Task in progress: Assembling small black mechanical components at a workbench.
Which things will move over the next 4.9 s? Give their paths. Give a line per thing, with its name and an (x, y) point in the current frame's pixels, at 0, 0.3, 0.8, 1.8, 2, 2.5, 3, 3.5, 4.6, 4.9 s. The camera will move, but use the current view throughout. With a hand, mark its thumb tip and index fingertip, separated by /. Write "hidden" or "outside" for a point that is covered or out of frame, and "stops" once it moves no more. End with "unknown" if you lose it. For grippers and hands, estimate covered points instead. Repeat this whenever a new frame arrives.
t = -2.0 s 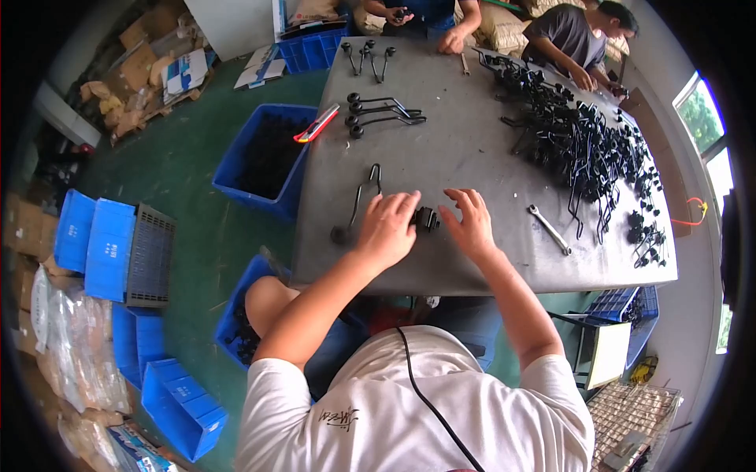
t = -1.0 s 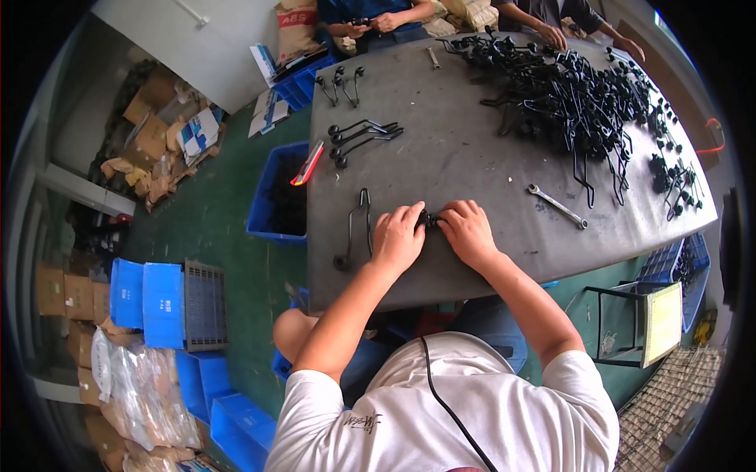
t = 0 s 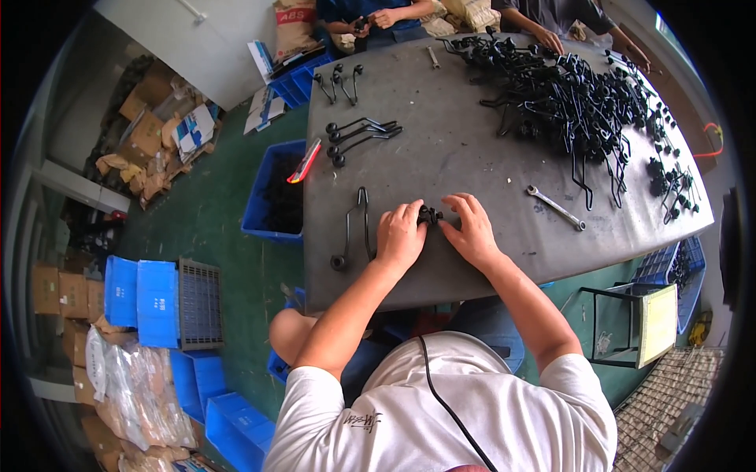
black clamp with bolt: (430, 215) (429, 215) (434, 217) (418, 211) (401, 216) (398, 223) (394, 222) stops
black wire bracket with two wheels: (357, 224) (357, 224) (357, 224) (382, 226) (396, 230) (393, 237) stops
left hand: (422, 224)/(419, 201) (422, 221)/(419, 200) (426, 222)/(424, 198) (382, 244)/(369, 227) (390, 245)/(379, 229) (384, 226)/(382, 227) (389, 235)/(381, 222) (387, 235)/(377, 221) (392, 239)/(390, 214) (390, 239)/(386, 214)
right hand: (445, 218)/(446, 206) (446, 215)/(448, 204) (442, 224)/(435, 203) (430, 217)/(422, 195) (417, 220)/(402, 201) (408, 228)/(392, 210) (407, 225)/(391, 208) (406, 222)/(393, 205) (400, 239)/(400, 211) (470, 212)/(470, 198)

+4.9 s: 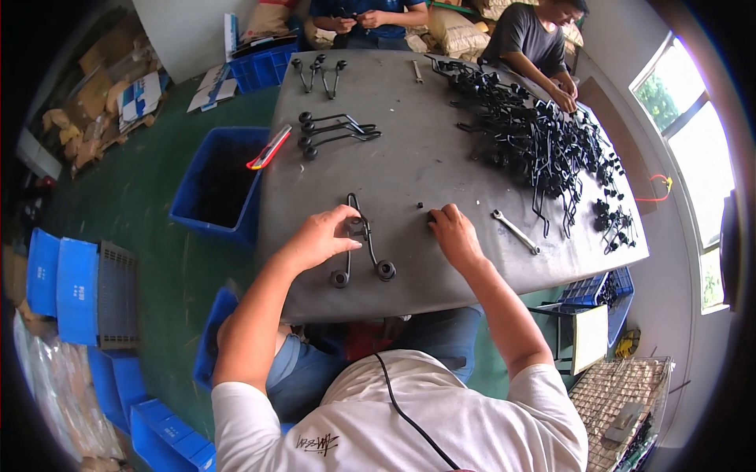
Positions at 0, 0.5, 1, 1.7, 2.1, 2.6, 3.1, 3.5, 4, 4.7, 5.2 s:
small black clamp plate: (431, 218) (388, 229) (368, 232) (369, 232) (369, 224) (356, 228) (364, 225) stops
round black washer cap: (437, 216) (437, 216) (437, 216) (437, 216) (428, 217) (433, 222) (411, 231) (371, 227) stops
small black nut: (419, 205) (419, 205) (419, 205) (419, 205) (419, 205) (419, 205) (419, 205) (419, 205) (419, 205) (434, 212) (418, 221)
left hand: (354, 245)/(352, 219) (355, 249)/(353, 220) (355, 249)/(356, 219) (355, 245)/(355, 215) (355, 238)/(339, 226) (342, 236)/(329, 235) (353, 234)/(343, 236) stops
right hand: (432, 226)/(433, 212) (397, 226)/(392, 222) (370, 232)/(371, 226) (366, 233)/(372, 224) (425, 222)/(428, 211) (433, 229)/(432, 221) (415, 239)/(410, 225) (374, 239)/(376, 222) (427, 214)/(433, 197) (440, 216)/(439, 208) (426, 223)/(423, 217)

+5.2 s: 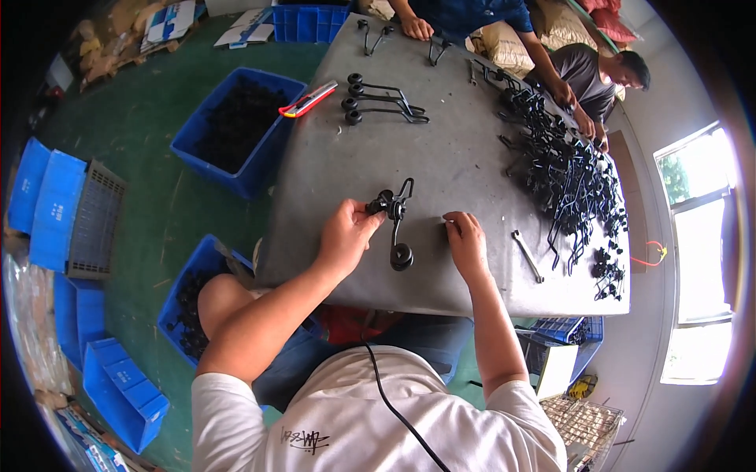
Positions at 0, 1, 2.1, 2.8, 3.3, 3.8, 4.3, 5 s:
black wire bracket with two wheels: (397, 219) (401, 225) (404, 231) (392, 229) (389, 217) (395, 219) (389, 196) (382, 218)
small black clamp plate: (397, 209) (402, 214) (407, 219) (397, 227) (393, 211) (402, 213) (400, 207) (385, 212)
round black washer cap: (402, 210) (406, 215) (410, 221) (403, 229) (399, 214) (405, 215) (404, 209) (390, 213)
small black nut: (445, 221) (410, 215) (413, 222) (407, 230) (404, 215) (408, 216) (407, 209) (393, 214)
silver combination wrench: (528, 256) (528, 256) (528, 256) (528, 256) (500, 242) (447, 260) (527, 218) (460, 256)
left hand: (382, 214)/(371, 215) (387, 218)/(374, 214) (389, 223)/(375, 215) (381, 229)/(368, 215) (377, 218)/(362, 202) (388, 219)/(375, 206) (382, 228)/(376, 204) (374, 222)/(360, 194)
right hand: (451, 224)/(448, 218) (413, 223)/(415, 217) (427, 213)/(422, 223) (436, 230)/(437, 235) (502, 249)/(503, 232) (455, 267)/(445, 241) (481, 253)/(498, 221) (474, 263)/(457, 243)

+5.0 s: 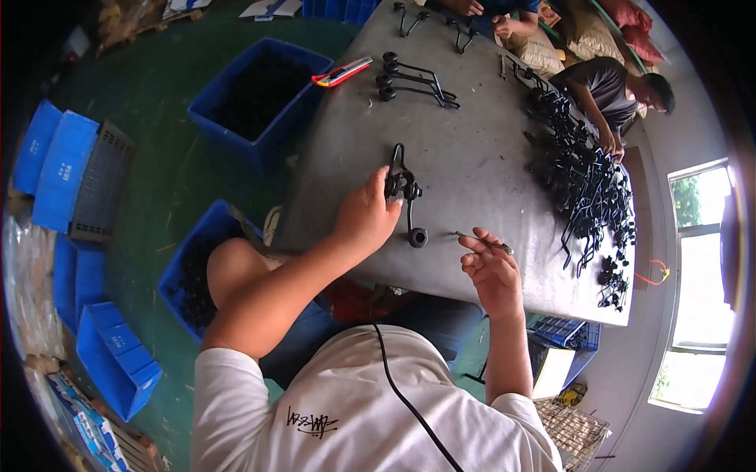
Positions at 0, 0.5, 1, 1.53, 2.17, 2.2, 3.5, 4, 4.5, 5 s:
black clamp with bolt: (399, 184) (399, 184) (405, 181) (196, 171) hidden hidden hidden hidden hidden hidden
black wire bracket with two wheels: (406, 196) (407, 195) (411, 193) (218, 180) hidden hidden hidden hidden hidden hidden
silver combination wrench: (482, 241) (451, 240) (456, 166) (505, 211) (500, 204) stops
black wire bracket with two wheels: (417, 74) (417, 74) (417, 74) (417, 74) (418, 75) (431, 80) (435, 158) stops
small bunch of black wire brackets: hidden hidden hidden hidden hidden hidden (578, 220) (587, 199) (525, 116) (506, 148)
left hand: (397, 199)/(387, 170) (395, 203)/(383, 162) (390, 206)/(393, 163) (204, 186)/(184, 161) (177, 269)/(163, 260) (173, 259)/(161, 249) (473, 256)/(486, 227) (474, 258)/(488, 231) (468, 250)/(490, 230) (489, 257)/(514, 236)
right hand: (493, 250)/(478, 229) (439, 229)/(439, 219) (448, 161)/(442, 172) (505, 204)/(514, 204) (434, 100)/(432, 95) (441, 100)/(439, 95) (582, 221)/(574, 232) (570, 202)/(565, 204) (500, 128)/(505, 134) (598, 173)/(599, 179)

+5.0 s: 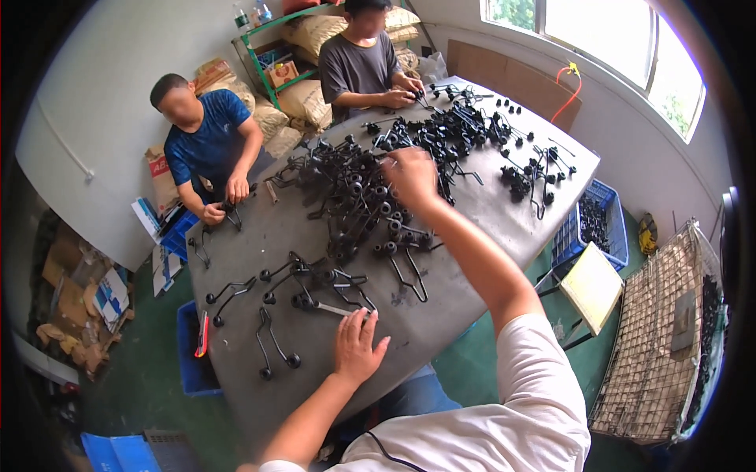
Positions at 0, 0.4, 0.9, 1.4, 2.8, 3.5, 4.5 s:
large tangle of black wire brackets: (384, 175) (405, 168) (379, 184) (337, 172) (329, 233) (332, 228) (332, 228)
handful of black clamps: hidden hidden hidden hidden (435, 140) (435, 140) (452, 213)
left hand: (385, 338)/(375, 313) (391, 347)/(382, 319) (389, 344)/(381, 319) (389, 340)/(381, 315) (387, 337)/(377, 314) (413, 332)/(411, 301) (412, 328)/(411, 299)
right hand: (381, 163)/(393, 161) (436, 149)/(439, 162) (390, 188)/(407, 184) (308, 194)/(336, 165) (351, 233)/(346, 220) (430, 163)/(434, 160) (443, 203)/(444, 193)

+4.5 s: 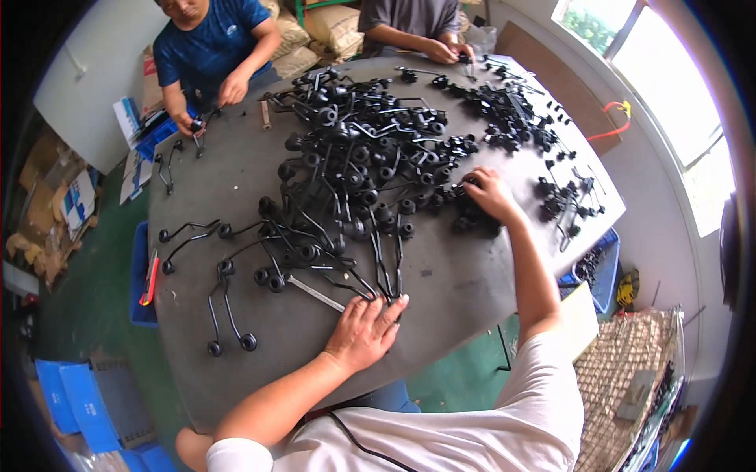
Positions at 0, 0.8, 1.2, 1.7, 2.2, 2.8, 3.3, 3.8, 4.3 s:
black wire bracket with two wheels: (223, 313) (223, 313) (223, 313) (223, 313) (223, 313) (223, 313) (223, 313) (232, 318) (218, 341)
handful of black clamps: (475, 206) (426, 291) stops
black wire bracket with loose fittings: (569, 215) (569, 215) (569, 215) (550, 170) (549, 204) stops
black plastic clamp: (547, 191) (541, 183) (526, 195) (515, 196) (515, 196) (456, 168) (442, 198) hidden hidden
black wire bracket with two wheels: hidden hidden hidden hidden (243, 245) (243, 245) (243, 245) (256, 233) (179, 185)
left hand: (394, 328)/(405, 298) (371, 312)/(374, 300) (373, 313)/(376, 300) (371, 312)/(374, 298) (370, 313)/(371, 299) (379, 312)/(383, 300) (373, 304)/(353, 275) (243, 324)/(214, 299) (236, 331)/(212, 313)
right hand: (465, 188)/(467, 177) (534, 182)/(550, 174) (521, 204)/(532, 190) (555, 162)/(571, 165) (467, 215)/(464, 217) (445, 167)/(447, 159) (432, 210)/(442, 195) (280, 246)/(290, 217) (233, 185)/(219, 158)

